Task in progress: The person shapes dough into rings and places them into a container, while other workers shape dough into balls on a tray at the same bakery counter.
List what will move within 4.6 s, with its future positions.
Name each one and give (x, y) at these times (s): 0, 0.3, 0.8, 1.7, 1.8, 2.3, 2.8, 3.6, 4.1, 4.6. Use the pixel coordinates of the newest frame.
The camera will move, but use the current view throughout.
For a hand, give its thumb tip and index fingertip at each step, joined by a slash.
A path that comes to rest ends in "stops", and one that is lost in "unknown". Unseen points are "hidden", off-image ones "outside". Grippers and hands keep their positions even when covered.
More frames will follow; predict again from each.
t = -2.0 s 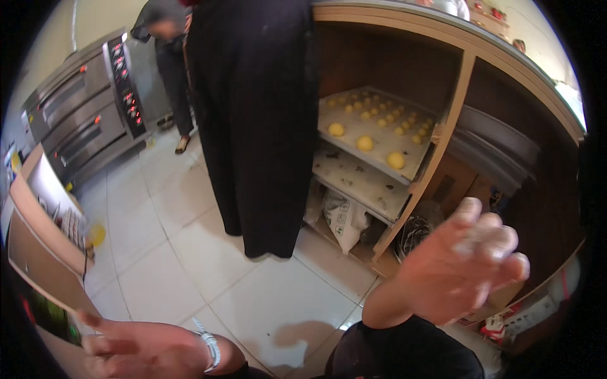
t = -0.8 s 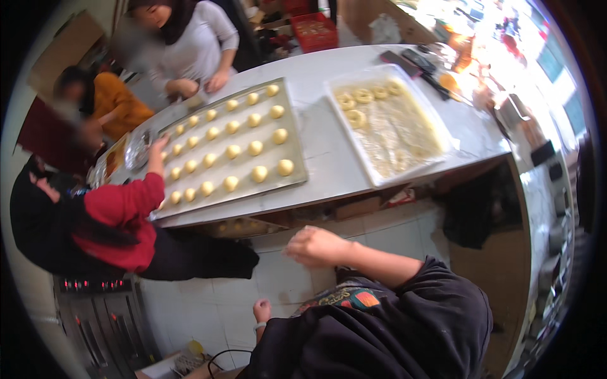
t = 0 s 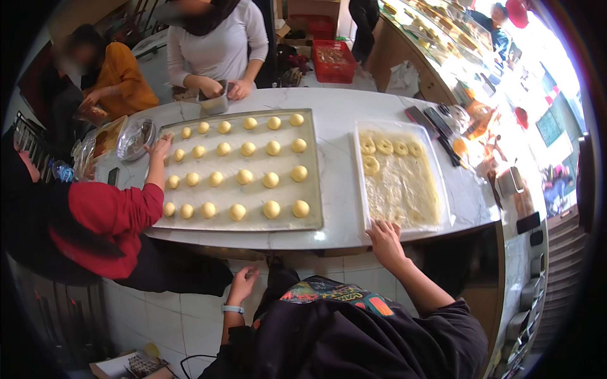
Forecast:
pale yellow dough piece: (301, 208) (301, 208) (301, 208) (301, 208) (301, 208) (301, 210) (302, 211) (302, 213) (298, 210) (330, 199)
left hand: (258, 272)/(256, 268) (210, 240)/(218, 245) (188, 237)/(196, 239) (179, 190)/(196, 187) (190, 174)/(216, 170) (231, 175)/(259, 177) (228, 186)/(250, 183) (235, 197)/(253, 193) (293, 211)/(300, 215) (327, 198)/(332, 200)
right hand: (370, 233)/(373, 223) (291, 142)/(292, 134) (229, 101)/(227, 98) (219, 104)/(222, 103) (224, 130)/(223, 127) (296, 233)/(306, 207) (290, 239)/(296, 211) (310, 223)/(305, 213) (299, 220)/(304, 206) (332, 211)/(335, 195)

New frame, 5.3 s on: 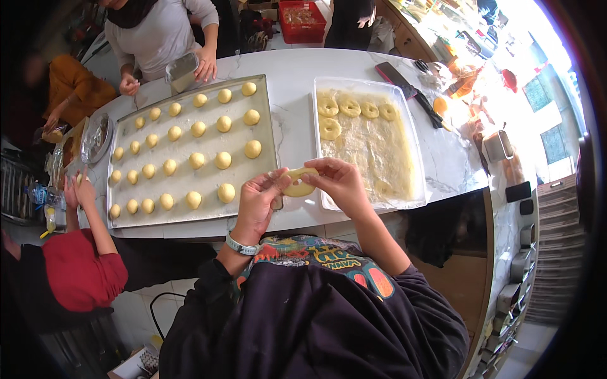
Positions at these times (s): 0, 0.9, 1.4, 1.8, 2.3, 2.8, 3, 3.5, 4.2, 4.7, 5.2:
pale yellow dough piece: (299, 183) (307, 189) (311, 189) (312, 191) (318, 188) (361, 133) (353, 131) stops
left hand: (284, 176)/(285, 169) (298, 176)/(303, 177) (302, 177)/(306, 179) (304, 176)/(308, 178) (313, 173)/(315, 178) (275, 159)/(282, 155) (272, 163)/(279, 161) (284, 196)/(281, 192) (293, 255)/(290, 239) (191, 212)/(185, 213) (169, 192)/(171, 190)
right hand: (306, 179)/(301, 166) (312, 182)/(308, 171) (319, 183)/(313, 172) (319, 185)/(315, 174) (324, 181)/(320, 165) (360, 134)/(359, 128) (354, 129)/(353, 121) (367, 129)/(367, 122) (358, 140)/(356, 132) (191, 64)/(192, 62) (190, 79)/(192, 80)

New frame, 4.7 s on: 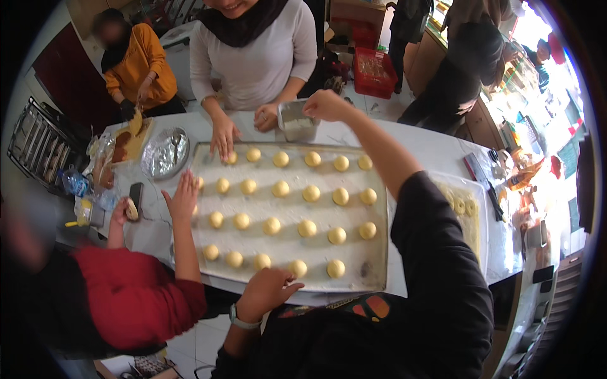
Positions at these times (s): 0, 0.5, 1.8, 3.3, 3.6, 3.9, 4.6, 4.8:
pale yellow dough piece: (367, 230) (367, 230) hidden (380, 245) (417, 249) (442, 252) (450, 266) (450, 269)
left hand: (301, 284)/(289, 281) (272, 256)/(271, 252) (289, 242)/(306, 231) (372, 244)/(375, 242) (410, 247)/(411, 242) (437, 252)/(434, 240) (441, 258)/(439, 252) (442, 261)/(441, 256)
right hand: (311, 116)/(309, 112) (295, 126)/(295, 127) unknown

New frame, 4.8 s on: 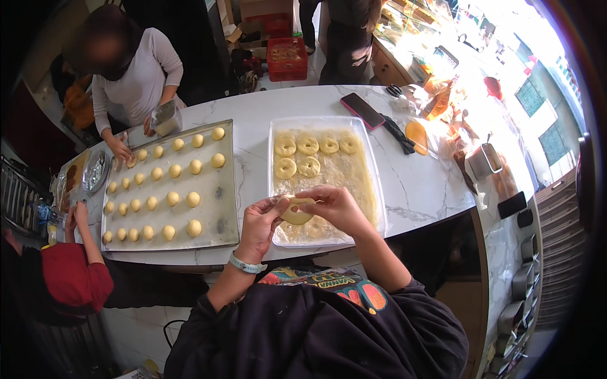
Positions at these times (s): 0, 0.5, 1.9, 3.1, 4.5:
pale yellow dough piece: (296, 209) (300, 215) (315, 216) (319, 215) (332, 168)
left hand: (287, 203)/(290, 199) (293, 205)/(298, 205) (309, 204)/(310, 208) (313, 206)/(314, 206) (192, 217)/(196, 210)
right hand: (303, 206)/(298, 196) (306, 211)/(301, 199) (319, 214)/(314, 201) (324, 212)/(319, 198) (342, 173)/(335, 172)

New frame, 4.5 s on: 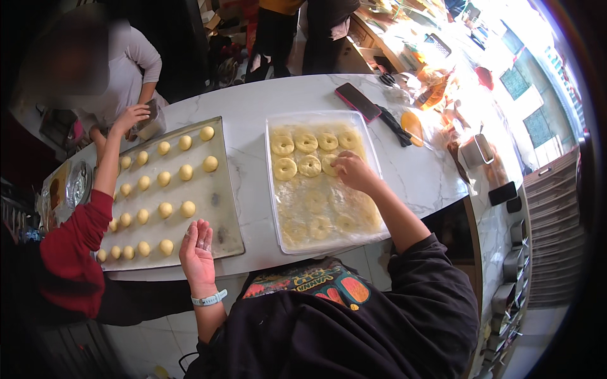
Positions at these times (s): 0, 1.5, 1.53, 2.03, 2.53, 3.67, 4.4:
pale yellow dough piece: (210, 164) (210, 164) (210, 164) (215, 165) (215, 166) (222, 164) (245, 218)
left hand: (192, 231)/(194, 222) (130, 208)/(154, 193) (136, 203)/(162, 189) (150, 208)/(178, 197) (144, 228)/(164, 216) (159, 227)/(176, 215) (247, 219)/(253, 213)
right hand: (341, 169)/(334, 167) (164, 177)/(159, 167) (170, 193)/(165, 180) (211, 181)/(214, 156) (214, 181)/(216, 157) (230, 171)/(227, 160) (259, 228)/(255, 215)

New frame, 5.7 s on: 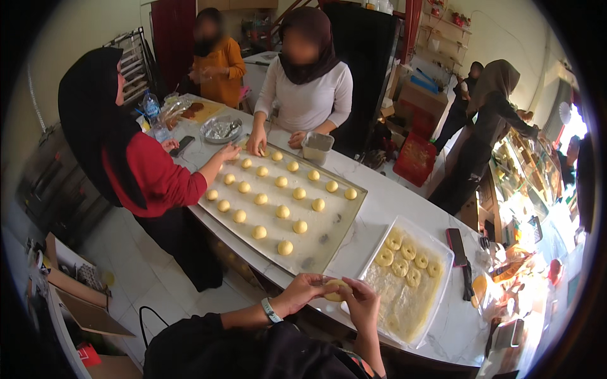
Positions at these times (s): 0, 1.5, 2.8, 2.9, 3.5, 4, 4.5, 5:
pale yellow dough piece: (335, 290) (386, 313) (348, 285) (357, 291) (397, 309) (394, 301) (353, 279) (386, 288)
left hand: (332, 286)/(336, 280) (384, 305)/(384, 304) (346, 278)/(348, 278) (360, 284)/(362, 284) (396, 305)/(396, 300) (392, 293)/(393, 292) (356, 270)/(357, 272) (390, 280)/(388, 282)
right hand: (340, 290)/(342, 280) (393, 312)/(393, 302) (356, 284)/(356, 273) (366, 290)/(366, 279) (405, 305)/(404, 294) (401, 301)/(402, 291) (362, 281)/(364, 270) (393, 290)/(397, 281)

